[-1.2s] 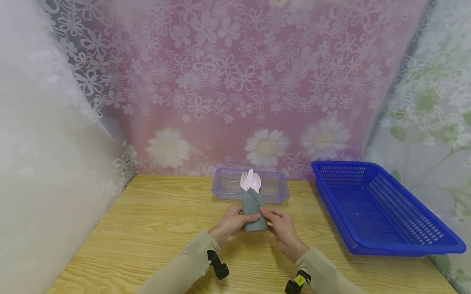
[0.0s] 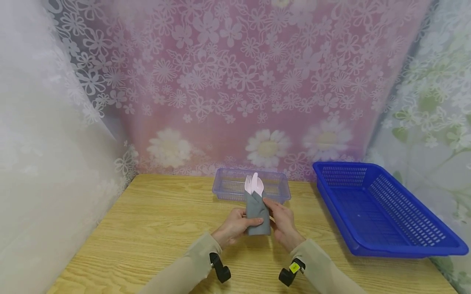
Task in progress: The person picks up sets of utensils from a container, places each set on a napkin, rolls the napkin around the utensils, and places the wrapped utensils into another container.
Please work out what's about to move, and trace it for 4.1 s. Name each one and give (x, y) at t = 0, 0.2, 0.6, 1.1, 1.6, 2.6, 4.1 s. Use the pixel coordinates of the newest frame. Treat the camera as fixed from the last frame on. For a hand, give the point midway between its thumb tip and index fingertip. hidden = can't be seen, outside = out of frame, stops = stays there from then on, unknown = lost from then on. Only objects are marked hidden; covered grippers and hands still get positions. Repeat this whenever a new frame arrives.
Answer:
gray napkin-wrapped utensil set: (257, 208) (258, 210) (256, 208) (254, 206) (249, 201) (258, 207) (297, 198)
left hand: (268, 217) (268, 219) (266, 217) (264, 215) (260, 208) (268, 216) (268, 211)
right hand: (268, 198) (269, 196) (267, 203) (268, 213) (266, 219) (267, 212) (309, 203)

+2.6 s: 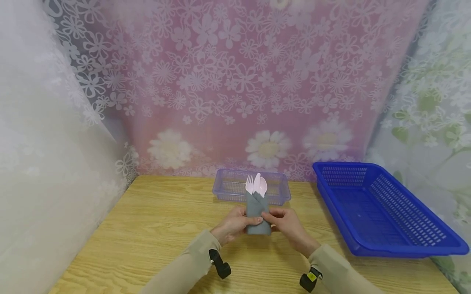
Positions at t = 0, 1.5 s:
gray napkin-wrapped utensil set: (258, 207) (296, 199)
right hand: (267, 212) (309, 203)

